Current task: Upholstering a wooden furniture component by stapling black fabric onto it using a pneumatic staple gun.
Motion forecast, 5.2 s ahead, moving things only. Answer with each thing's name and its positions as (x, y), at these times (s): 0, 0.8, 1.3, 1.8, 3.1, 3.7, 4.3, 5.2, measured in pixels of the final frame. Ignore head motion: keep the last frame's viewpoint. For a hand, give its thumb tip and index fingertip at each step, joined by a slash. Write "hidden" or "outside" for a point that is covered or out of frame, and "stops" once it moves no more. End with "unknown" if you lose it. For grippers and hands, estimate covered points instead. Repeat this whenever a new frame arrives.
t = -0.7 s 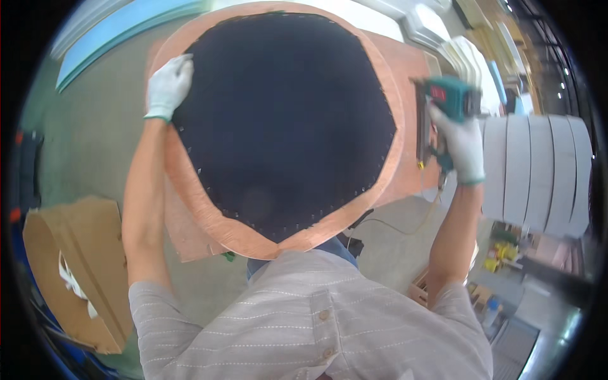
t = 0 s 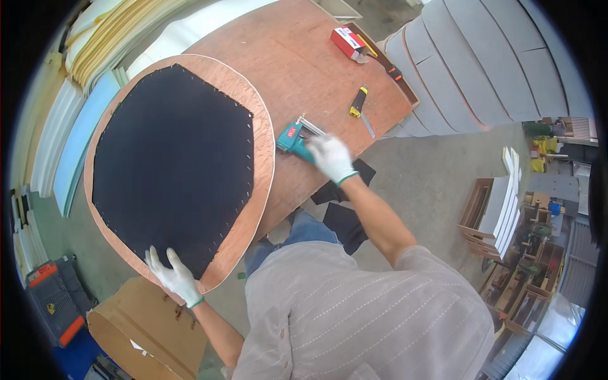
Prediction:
round wooden component with black fabric: (176, 171) (174, 171) (168, 177) (156, 188) (150, 188) (162, 179) (170, 176) (156, 189)
teal pneumatic staple gun: (298, 141) (314, 162) stops
thin metal cutter blade: (368, 124) (377, 143) (263, 155) (104, 195) (91, 145) (124, 90) (152, 92) (116, 178)
left hand: (166, 250)/(150, 246) (174, 250)/(157, 246) (142, 196)/(128, 192) (136, 204)/(116, 212) (135, 204)/(113, 213) (136, 211)/(115, 217) (135, 209)/(114, 214) (122, 221)/(110, 224)
right hand: (317, 147)/(320, 137) (371, 148)/(369, 145) (285, 120)/(279, 109) (115, 183)/(113, 184) (97, 133)/(95, 133) (131, 82)/(131, 85) (160, 82)/(158, 87) (124, 162)/(123, 166)

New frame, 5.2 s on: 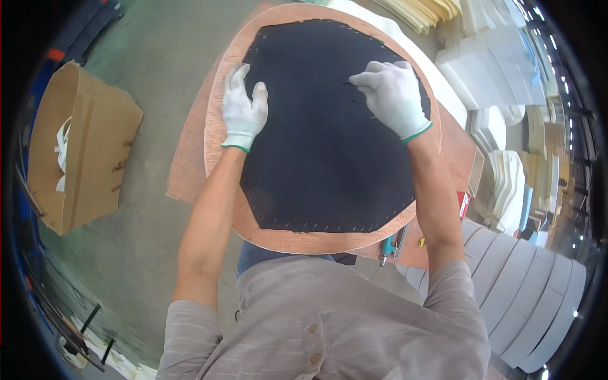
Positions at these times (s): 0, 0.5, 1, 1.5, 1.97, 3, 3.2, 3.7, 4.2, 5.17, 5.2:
round wooden component with black fabric: (328, 126) (317, 127) (322, 133) (329, 140) (326, 143) (327, 147) (330, 144) (322, 140) (318, 133) stops
thin metal cutter blade: (348, 83) (287, 105) (345, 144) (405, 161) (335, 180) (405, 219) (406, 228) (408, 242) (409, 250) (407, 245) (407, 245)
left hand: (263, 85)/(248, 66) (239, 83)/(236, 65) (234, 82)/(232, 65) (230, 80)/(231, 63) (229, 77)/(230, 65) (232, 78)/(234, 64) (232, 74)/(235, 61) (225, 76)/(229, 64) (218, 76)/(220, 64) (221, 9)/(226, 5) (231, 7)/(236, 5)
right hand: (360, 86)/(354, 84) (313, 105)/(302, 108) (360, 149)/(349, 148) (412, 170)/(406, 167) (360, 187)/(345, 182) (413, 229)/(407, 219) (384, 206)/(380, 205) (386, 201)/(381, 199) (408, 252)/(411, 252) (346, 239)/(344, 231) (346, 239)/(345, 231)

